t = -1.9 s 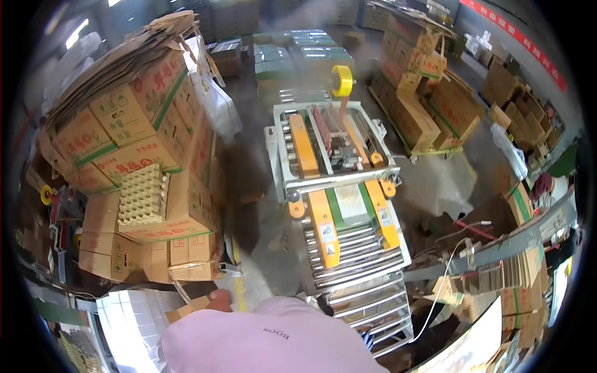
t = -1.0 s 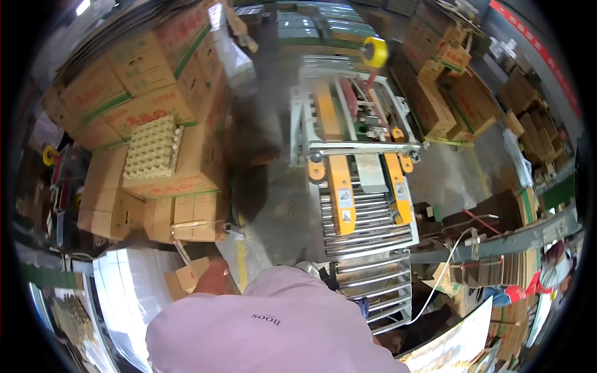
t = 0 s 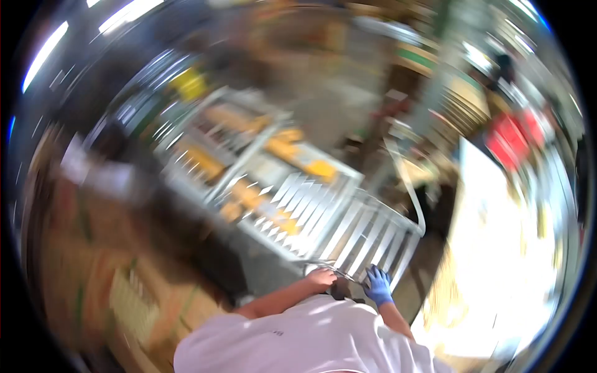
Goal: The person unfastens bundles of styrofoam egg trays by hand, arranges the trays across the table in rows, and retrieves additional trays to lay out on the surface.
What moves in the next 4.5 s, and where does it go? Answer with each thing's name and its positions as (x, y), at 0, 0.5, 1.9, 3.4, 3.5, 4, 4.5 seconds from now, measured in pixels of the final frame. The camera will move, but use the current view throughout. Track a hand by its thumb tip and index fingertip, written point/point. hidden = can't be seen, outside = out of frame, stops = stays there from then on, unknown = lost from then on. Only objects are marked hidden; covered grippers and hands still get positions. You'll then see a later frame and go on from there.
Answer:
left hand: (330, 284)/(333, 281) (362, 290)/(358, 279) (474, 364)/(485, 358) (532, 336)/(528, 337) unknown
right hand: (362, 285)/(368, 272) (369, 358)/(370, 358) outside unknown

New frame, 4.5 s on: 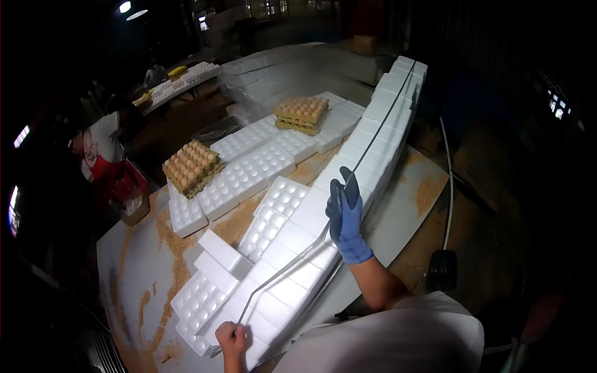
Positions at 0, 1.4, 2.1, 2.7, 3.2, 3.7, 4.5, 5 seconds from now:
long bundle of white foam egg trays: (331, 200) hidden (264, 254) (286, 243) (288, 220) stops
gray plastic binding strap: (326, 228) (227, 358) (234, 354) (339, 313) (366, 327) (385, 336) (391, 278) (403, 261)
left hand: (243, 326)/(240, 334) (216, 323)/(212, 328) (246, 335)/(219, 319) (244, 325)/(243, 320) outside/(298, 365) (345, 351)/(338, 347) (383, 339)/(380, 331) (383, 303)/(378, 303)
right hand: (339, 184)/(341, 170) (197, 360)/(199, 353) outside (380, 283)/(377, 276) outside (425, 348)/(429, 345) (413, 335)/(411, 338) (434, 310)/(433, 316)

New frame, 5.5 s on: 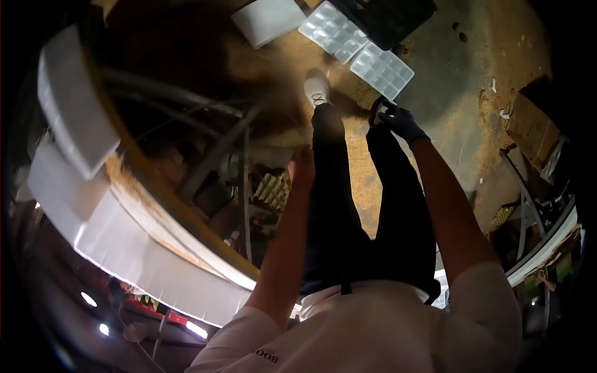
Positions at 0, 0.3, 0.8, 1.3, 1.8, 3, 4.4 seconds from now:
gray plastic binding strap: (205, 154) (172, 143) (172, 143) hidden hidden hidden hidden
white foam egg tray: (269, 19) (269, 19) (274, 14) (340, 78) (301, 232) (243, 291) (243, 291)
white foam egg tray: (332, 33) (332, 33) (335, 40) (395, 79) (446, 120) (213, 264) (200, 289)
white foam egg tray: (382, 71) (382, 71) (385, 73) (456, 126) (494, 162) (149, 254) (154, 237)
short stack of white foam egg trays: (75, 103) (75, 103) (75, 103) (75, 103) (75, 103) (75, 103) (79, 272)
left hand: (310, 150)/(305, 148) (277, 59)/(259, 66) (266, 20)/(254, 29) (338, 106)/(311, 86) (327, 277)/(289, 272) (389, 277)/(388, 272) (222, 315)/(227, 308)
right hand: (380, 115)/(384, 103) (345, 75)/(350, 61) (347, 72)/(350, 66) (421, 122)/(428, 127) (473, 179)/(474, 184) (211, 294)/(196, 288) (75, 280)/(71, 258)

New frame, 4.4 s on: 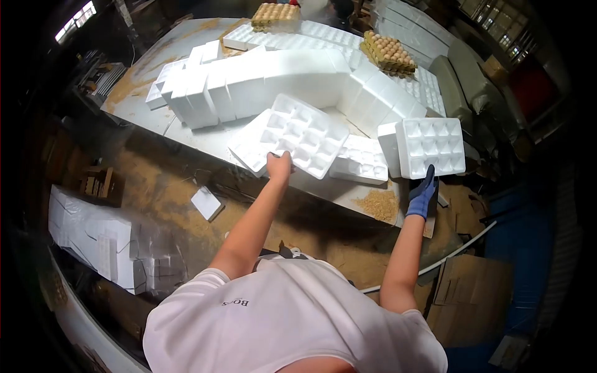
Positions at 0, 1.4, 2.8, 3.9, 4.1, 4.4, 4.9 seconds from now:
white foam egg tray: (250, 145) (250, 145) (250, 145) (227, 114) (226, 115) (221, 116) (213, 115)
white foam egg tray: (303, 135) (231, 69) hidden hidden hidden hidden hidden
short stack of white foam egg trays: (424, 147) (421, 148) (222, 34) hidden hidden hidden hidden
left hand: (288, 154)/(281, 152) (224, 84)/(209, 87) (212, 318)/(214, 320) (163, 99)/(150, 107) (172, 103)/(157, 105) (167, 107)/(158, 107) (176, 200)/(173, 201)
right hand: (429, 165)/(428, 164) (408, 198)/(430, 176) (193, 70)/(201, 51) (197, 123)/(208, 104) (196, 121)/(209, 105) (196, 117)/(208, 100) (174, 112)/(175, 102)

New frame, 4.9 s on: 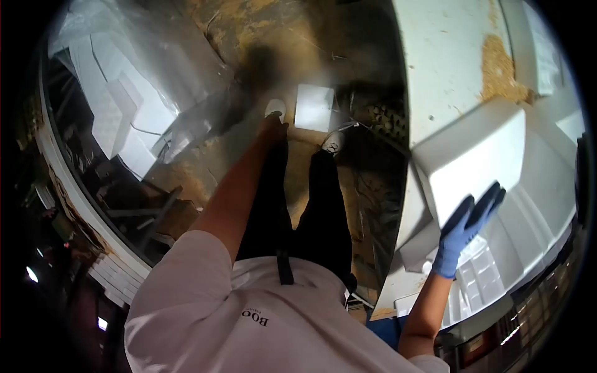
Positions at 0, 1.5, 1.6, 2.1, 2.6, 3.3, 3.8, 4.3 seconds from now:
white foam egg tray: (314, 107) (271, 74) outside hidden hidden hidden hidden hidden
left hand: (287, 123)/(281, 111) (247, 143)/(239, 114) (216, 129)/(204, 98) (503, 111)/(524, 46) (468, 129)/(491, 69) (457, 129)/(479, 81) unknown
right hand: (473, 198)/(497, 183) (471, 200)/(503, 192) (473, 205)/(504, 198) (473, 201)/(504, 192) (474, 194)/(493, 181) (479, 199)/(498, 183) unknown

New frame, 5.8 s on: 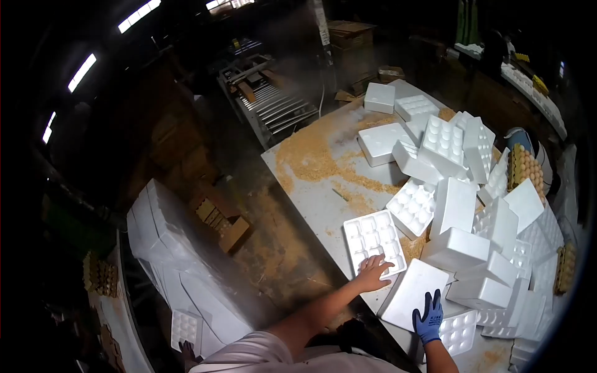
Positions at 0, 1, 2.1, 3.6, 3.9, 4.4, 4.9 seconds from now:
white foam egg tray: (374, 245) (375, 253) (361, 238) (366, 238) (368, 239) (367, 238) (363, 236)
left hand: (388, 283)/(392, 266) (378, 270)/(390, 251) (363, 251)/(375, 232) stops
right hand: (416, 313)/(429, 294) (411, 294)/(431, 289) stops

